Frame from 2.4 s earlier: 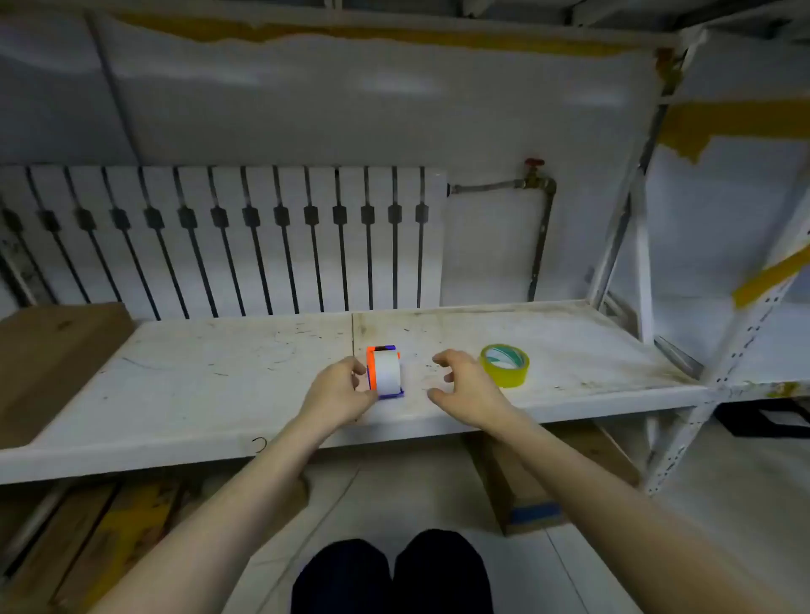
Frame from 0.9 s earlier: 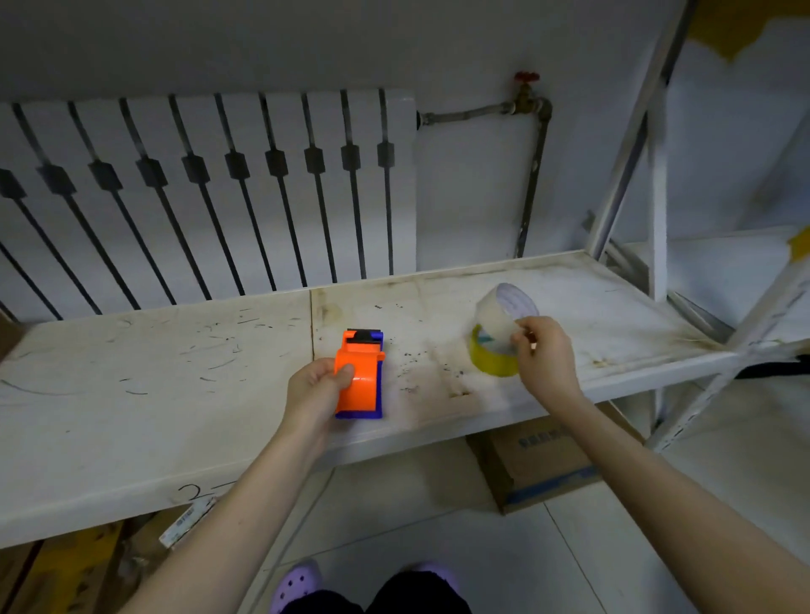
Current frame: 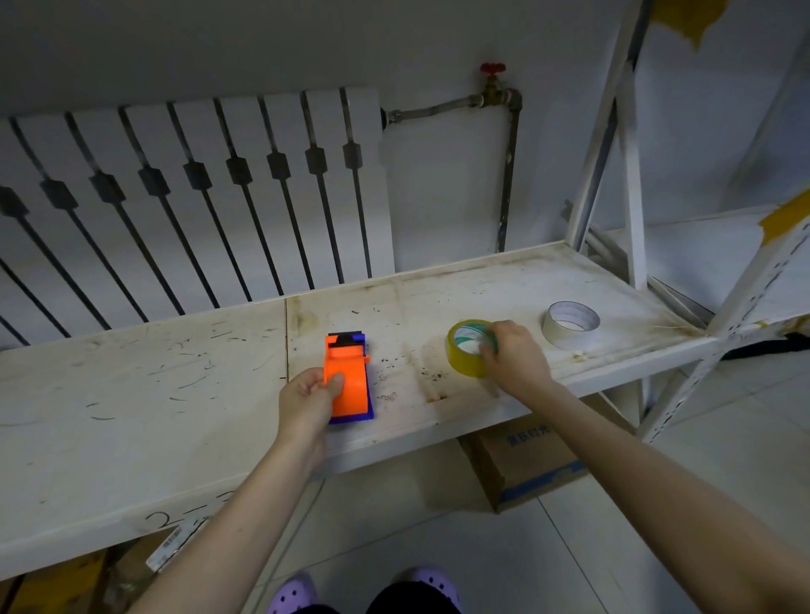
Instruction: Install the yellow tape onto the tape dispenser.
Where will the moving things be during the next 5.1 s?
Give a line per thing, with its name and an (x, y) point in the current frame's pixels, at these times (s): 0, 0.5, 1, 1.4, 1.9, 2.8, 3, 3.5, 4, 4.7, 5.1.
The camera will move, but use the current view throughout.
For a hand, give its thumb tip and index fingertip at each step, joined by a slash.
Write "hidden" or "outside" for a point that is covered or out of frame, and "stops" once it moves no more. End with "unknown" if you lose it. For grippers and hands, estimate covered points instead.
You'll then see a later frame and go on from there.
orange and blue tape dispenser: (347, 379) (319, 376) (288, 349) (271, 360) (287, 404) (303, 398) (302, 400) (296, 401) (303, 406) (311, 418) (308, 431)
yellow tape roll: (472, 347) (443, 350) (366, 346) (331, 371) (332, 400) (337, 405) (339, 400) (337, 386) (334, 390) (312, 420) (299, 429)
left hand: (340, 375)/(342, 374) (316, 378)/(317, 375) (297, 380)/(298, 375) (286, 385)/(283, 382) (294, 406)/(297, 402) (286, 403)/(293, 410) (286, 393)/(294, 402) (276, 380)/(284, 399) (302, 391)/(309, 396) (306, 426)/(312, 422) (290, 417)/(294, 423)
right hand: (484, 341)/(490, 327) (450, 356)/(447, 354) (392, 341)/(379, 354) (347, 363)/(338, 379) (342, 387)/(335, 407) (345, 385)/(340, 388) (340, 376)/(344, 383) (314, 392)/(334, 364) (315, 430)/(332, 359) (317, 438)/(333, 376) (296, 467)/(289, 392)

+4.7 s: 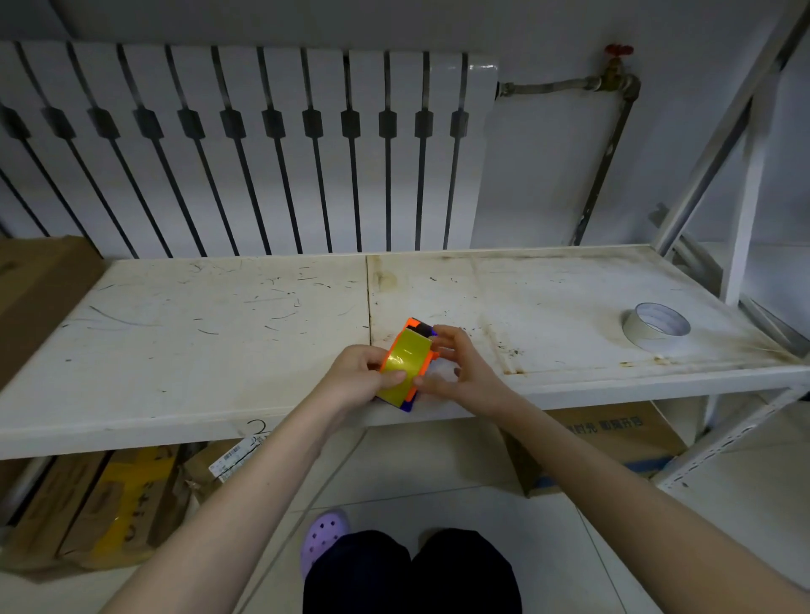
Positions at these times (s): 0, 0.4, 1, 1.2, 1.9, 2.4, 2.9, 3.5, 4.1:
yellow tape roll: (405, 367) (396, 373) (388, 369) (390, 369) stops
left hand: (406, 370)/(408, 368) (392, 359)/(398, 365) (384, 346)/(385, 348) (384, 358)/(389, 360) (375, 360)/(390, 362) (382, 347)/(387, 354) (375, 365)/(390, 360) (382, 360)/(389, 362) (385, 393)/(402, 375)
right hand: (412, 384)/(428, 332) (392, 404)/(395, 337) (382, 408)/(393, 334) (384, 406)/(395, 334) (385, 394)/(400, 332) (387, 387)/(401, 333) (396, 366)/(403, 351) (389, 397)/(397, 328) (389, 393)/(398, 329)

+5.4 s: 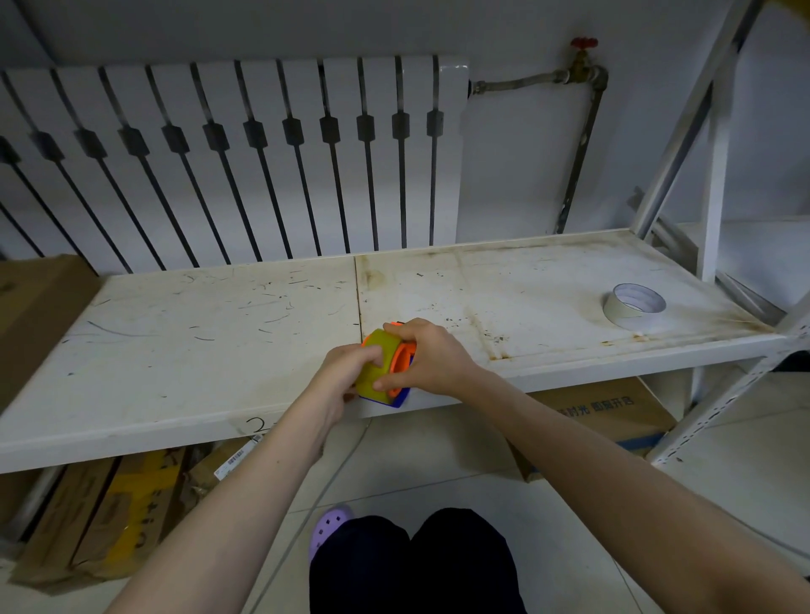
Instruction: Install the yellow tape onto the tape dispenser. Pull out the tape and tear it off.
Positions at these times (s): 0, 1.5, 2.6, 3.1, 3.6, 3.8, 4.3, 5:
yellow tape roll: (380, 366) (380, 364) (382, 365) (384, 369) (389, 368) (387, 365) (398, 356) (398, 352)
left hand: (387, 363)/(384, 359) (389, 357)/(384, 351) (376, 361)/(374, 363) (377, 372)/(389, 364) (378, 363)/(383, 362) (376, 379)/(395, 360) (389, 348)/(399, 351) (391, 346)/(390, 350)
right hand: (371, 382)/(384, 323) (371, 379)/(384, 324) (387, 395)/(377, 353) (381, 384)/(384, 330) (391, 369)/(386, 326) (390, 359)/(391, 323) (413, 356)/(418, 362) (424, 360)/(416, 356)

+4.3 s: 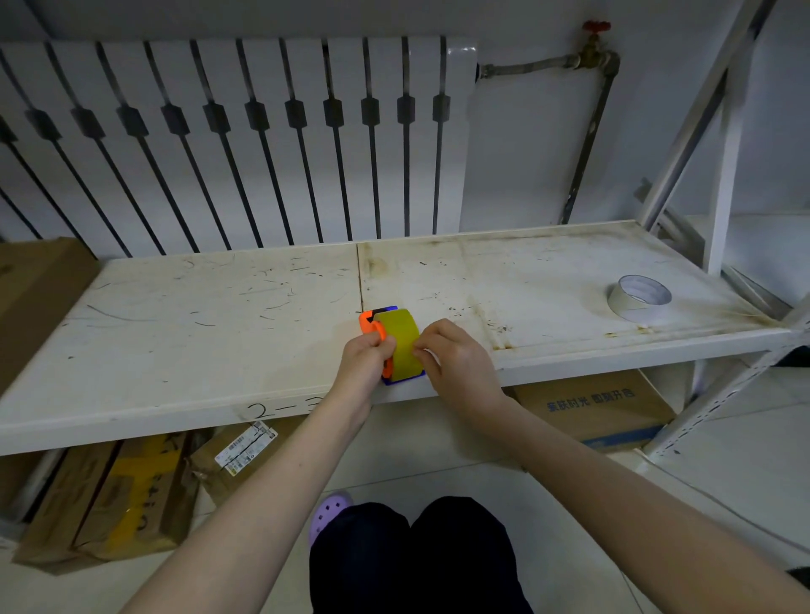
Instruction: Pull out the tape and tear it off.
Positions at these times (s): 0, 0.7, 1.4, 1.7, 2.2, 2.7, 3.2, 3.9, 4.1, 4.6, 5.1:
left hand: (393, 335)/(402, 339) (394, 334)/(394, 338) (392, 334)/(390, 335) (391, 333)/(390, 335) (391, 333)/(390, 335) (389, 335)/(390, 338) (387, 334)/(384, 339) (385, 330)/(383, 336) (386, 331)/(386, 338) (383, 334)/(383, 339) (381, 331)/(391, 338)
right hand: (417, 344)/(421, 350) (427, 348)/(420, 344) (422, 343)/(422, 331) (424, 340)/(423, 347) (421, 337)/(421, 335) (420, 341)/(420, 346) (417, 351)/(414, 338) (418, 351)/(417, 337) stops

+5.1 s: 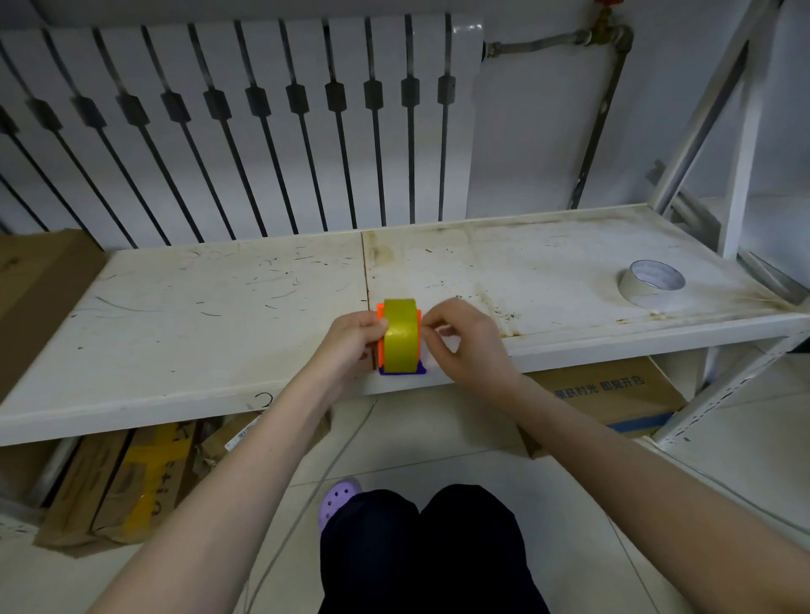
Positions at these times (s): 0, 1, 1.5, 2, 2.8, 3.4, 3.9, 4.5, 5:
orange and blue tape dispenser: (400, 339) (408, 352) (413, 359) (412, 353) (414, 357) (417, 354) (416, 363) (435, 349) (449, 326)
yellow tape roll: (401, 335) (409, 350) (413, 355) (412, 349) (414, 353) (416, 351) (414, 357) (426, 348) (427, 346)
left hand: (387, 320)/(396, 327) (403, 339)/(407, 346) (401, 351)/(415, 348) (408, 342)/(417, 335) (404, 345)/(417, 348) (402, 341)/(418, 340) (400, 351)/(418, 342) (422, 334)/(414, 345) (418, 343)/(420, 336)
right hand: (426, 330)/(423, 320) (428, 338)/(412, 304) (428, 342)/(417, 309) (427, 341)/(416, 305) (436, 338)/(416, 310) (439, 339)/(420, 307) (431, 344)/(416, 309) (440, 328)/(425, 297) (446, 336)/(428, 302)

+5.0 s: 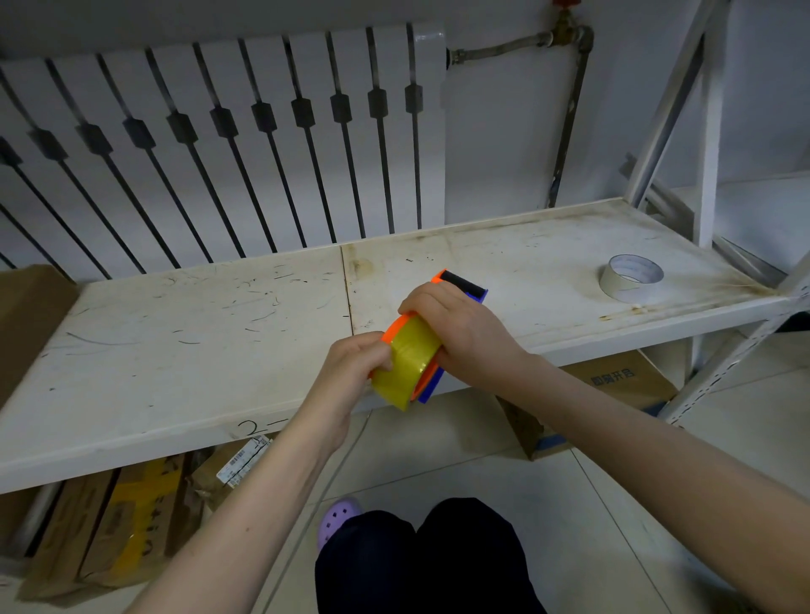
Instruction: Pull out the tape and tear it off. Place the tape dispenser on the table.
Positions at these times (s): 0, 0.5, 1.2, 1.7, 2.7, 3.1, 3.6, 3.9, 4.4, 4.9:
orange and blue tape dispenser: (428, 339) (407, 345) (382, 323) (379, 320) (381, 357) (380, 357) (382, 361) (391, 359) stops
yellow tape roll: (408, 361) (388, 354) (387, 334) (387, 330) (387, 353) (381, 352) (366, 349) (368, 356) stops
left hand: (396, 360)/(399, 352) (387, 334)/(382, 337) (370, 330)/(377, 336) (378, 355)/(398, 322) (405, 355)/(401, 341) (406, 363)/(374, 338) (374, 362)/(362, 349) (369, 372)/(361, 322) (364, 375)/(359, 318) (369, 371)/(361, 313)
right hand: (427, 348)/(405, 316) (415, 335)/(425, 287) (397, 334)/(388, 327) (401, 326)/(384, 327) (402, 331)/(401, 343) (387, 306)/(389, 324) (341, 300)/(340, 301) (402, 256)/(405, 255) (446, 272)/(445, 272) (363, 236)/(351, 241)

